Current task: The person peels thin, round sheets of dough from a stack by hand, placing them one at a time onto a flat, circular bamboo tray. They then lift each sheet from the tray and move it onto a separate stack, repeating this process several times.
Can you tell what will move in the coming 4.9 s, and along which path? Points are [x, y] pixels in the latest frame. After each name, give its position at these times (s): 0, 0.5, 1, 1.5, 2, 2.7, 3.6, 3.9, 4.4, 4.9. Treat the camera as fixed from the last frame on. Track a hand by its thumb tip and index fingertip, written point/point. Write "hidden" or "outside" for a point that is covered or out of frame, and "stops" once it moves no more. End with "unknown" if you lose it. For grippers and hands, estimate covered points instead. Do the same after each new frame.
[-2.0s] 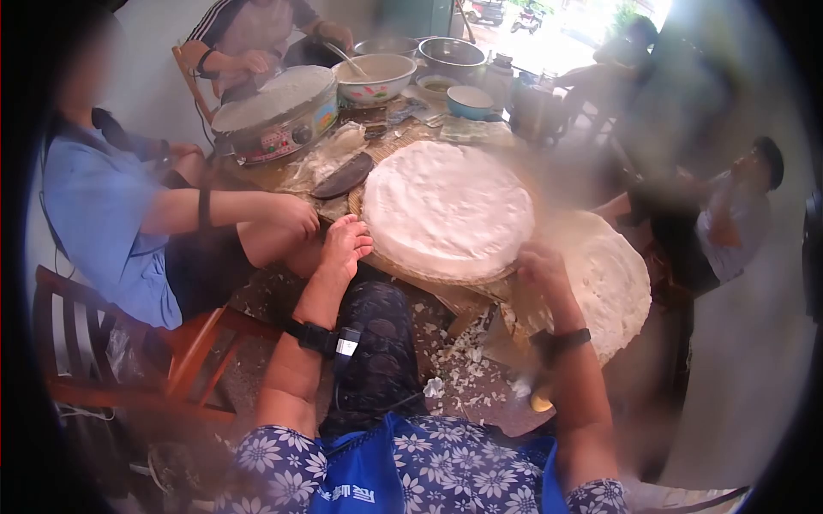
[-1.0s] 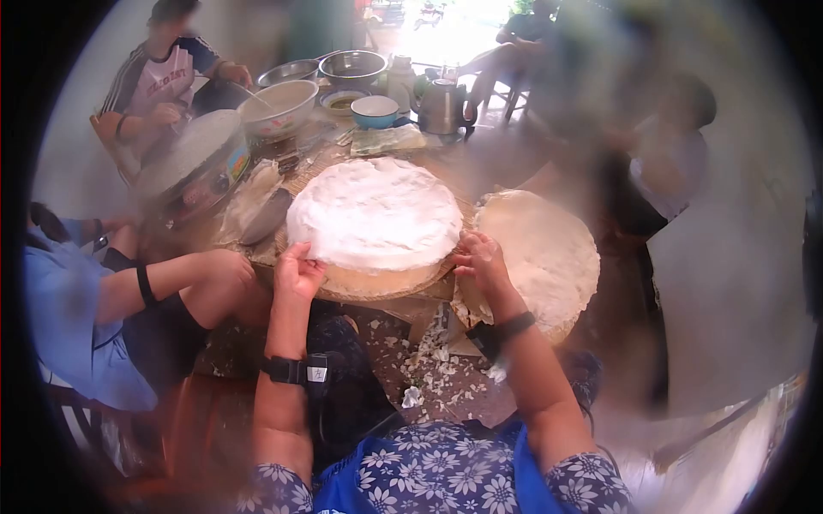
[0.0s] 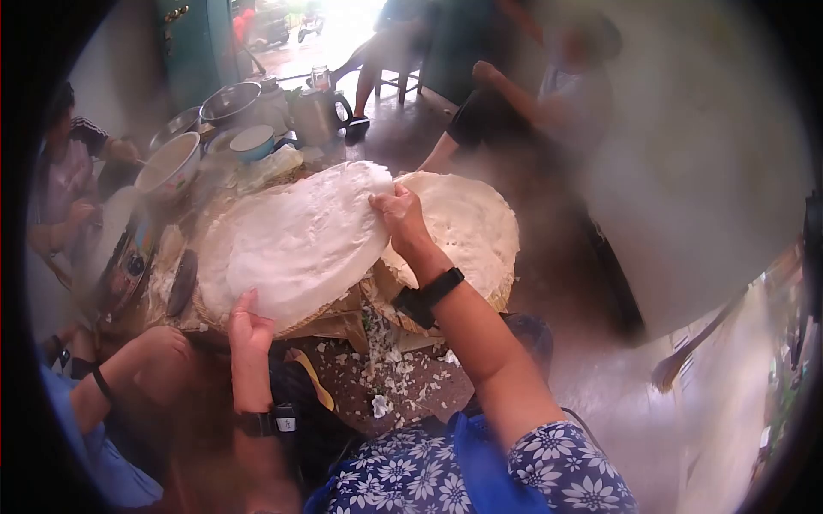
thin round dough sheet: [310, 240] [443, 196] [448, 232] [443, 235] [440, 237] [439, 236] [451, 229] stops
left hand: [254, 291]/[252, 279] [402, 246]/[396, 235] [408, 268]/[410, 269] [407, 269]/[407, 273] [410, 271]/[409, 273] [409, 270]/[408, 272] [412, 299]/[408, 294] [341, 275]/[345, 269] [201, 338]/[197, 332] [210, 324]/[208, 315]
right hand: [373, 198]/[372, 188] [524, 194]/[521, 181] [515, 217]/[513, 209] [516, 225]/[518, 215] [516, 228]/[521, 218] [512, 227]/[513, 221] [440, 218]/[437, 210] [359, 244]/[353, 240] [342, 259]/[336, 256] [340, 264]/[334, 257]

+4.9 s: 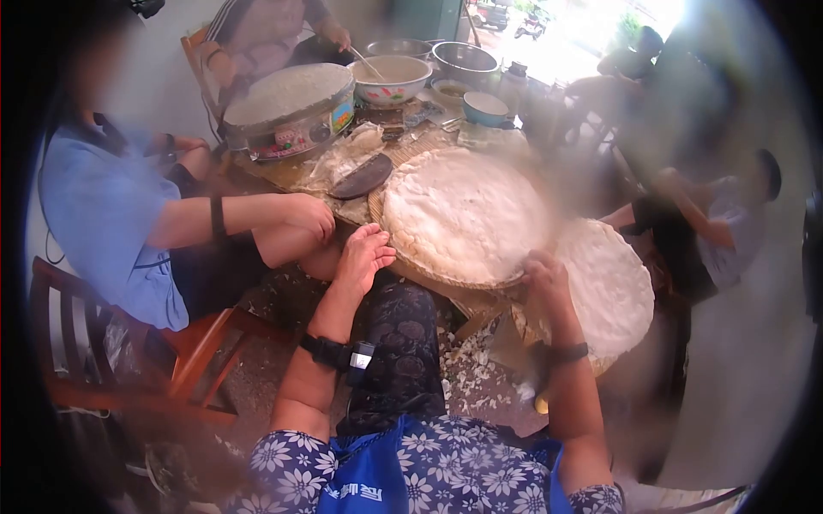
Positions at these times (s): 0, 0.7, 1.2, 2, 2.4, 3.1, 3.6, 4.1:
thin round dough sheet: [463, 215] [468, 215] [474, 196] [516, 221] [615, 271] [596, 288] stops
left hand: [385, 234]/[381, 225] [388, 208]/[383, 201] [430, 176]/[427, 170] [468, 229]/[466, 214] [589, 291]/[587, 288] [574, 302]/[569, 307] [572, 304]/[566, 309] [567, 307]/[562, 309]
right hand: [531, 262]/[526, 252] [535, 266]/[532, 259] [537, 266]/[525, 274] [610, 245]/[612, 231] [674, 306]/[674, 298] [656, 308]/[658, 305] [650, 311]/[654, 309] [646, 314]/[647, 310]

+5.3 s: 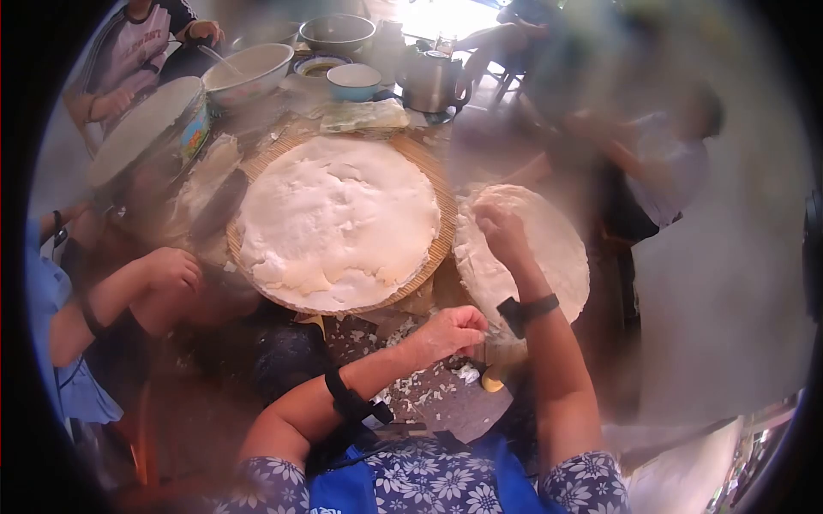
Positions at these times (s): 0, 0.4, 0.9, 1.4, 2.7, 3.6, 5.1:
thin round dough sheet with torn edge: [338, 222] [338, 222] [338, 222] [340, 221] [338, 225] [340, 215] [510, 215]
left hand: [484, 336]/[484, 333] [290, 258]/[290, 245] [244, 277]/[243, 264] [261, 277]/[254, 253] [253, 281]/[262, 244] [289, 299]/[289, 280] [403, 220]/[398, 197]
right hand: [483, 220]/[477, 208] [435, 259]/[430, 246] [430, 253]/[427, 242] [432, 246]/[430, 238] [448, 235]/[445, 230] [435, 228]/[435, 226] [613, 247]/[612, 236]

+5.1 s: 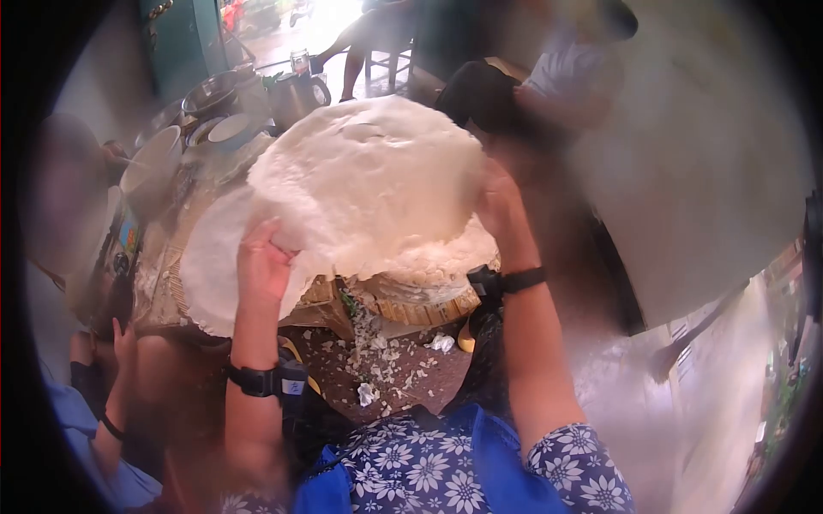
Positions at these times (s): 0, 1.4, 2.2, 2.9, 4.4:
thin round dough sheet with torn edge: [368, 184] [425, 213] [419, 217] stops
thin round dough sheet: [225, 261] [225, 261] [225, 261] [225, 261] [256, 256]
left hand: [278, 223]/[271, 208] [370, 246]/[371, 242] [370, 256]/[357, 242] [385, 298]/[387, 282] [216, 322]/[212, 304]
right hand: [473, 169]/[467, 160] [501, 209]/[500, 205] [494, 207]/[502, 201] [434, 203]/[433, 197] [325, 236]/[322, 240]

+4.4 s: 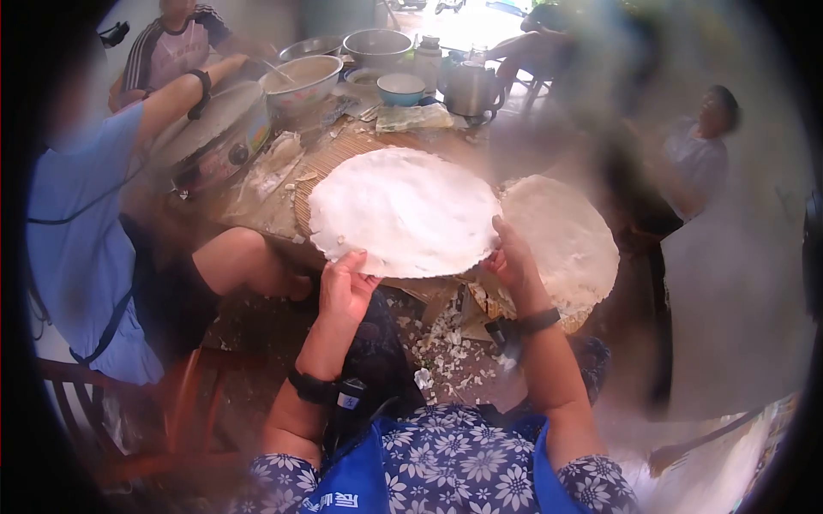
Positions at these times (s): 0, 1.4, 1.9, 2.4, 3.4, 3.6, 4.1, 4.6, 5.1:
thin round dough sheet: [405, 212] [568, 241] [562, 243] [561, 244] stops
left hand: [362, 253]/[361, 236] [533, 259]/[534, 257] [526, 267]/[526, 267] [525, 268]/[526, 267] [518, 265]/[519, 264] [520, 265]/[518, 266] [523, 267]/[512, 246] [516, 276]/[502, 251] [516, 277]/[512, 259]
right hand: [494, 223]/[486, 225] [622, 261]/[621, 253] [615, 263]/[613, 259] [629, 265]/[631, 264] [613, 258]/[614, 255] [612, 260]/[616, 257] [610, 260]/[619, 258] [586, 253]/[587, 242] [558, 273]/[552, 269]

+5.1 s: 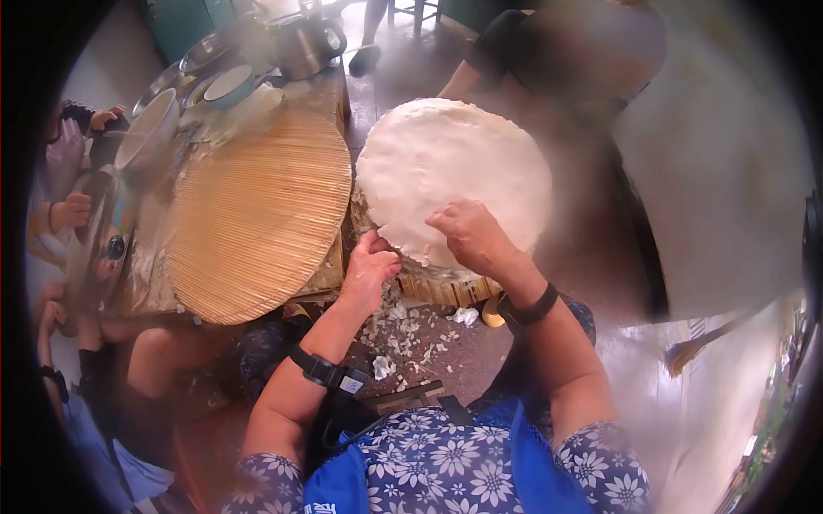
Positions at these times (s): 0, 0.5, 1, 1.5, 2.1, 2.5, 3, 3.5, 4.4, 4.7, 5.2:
left hand: [394, 255]/[388, 230] [383, 240]/[369, 228] [382, 220]/[372, 214] [390, 218]/[377, 199] [403, 258]/[372, 235] [398, 285]/[399, 274] [397, 276]/[407, 273] [429, 275]/[437, 267] [405, 251]/[404, 240] [391, 245]/[378, 225] [389, 246]/[376, 227]
right hand: [446, 232]/[437, 229] [568, 200]/[567, 187] [570, 218]/[567, 213] [545, 232]/[540, 231] [547, 196]/[543, 188] [506, 211]/[504, 204] [491, 207]/[488, 196] [490, 197]/[488, 188] [524, 192]/[522, 184] [585, 184]/[582, 179] [554, 208]/[553, 205]

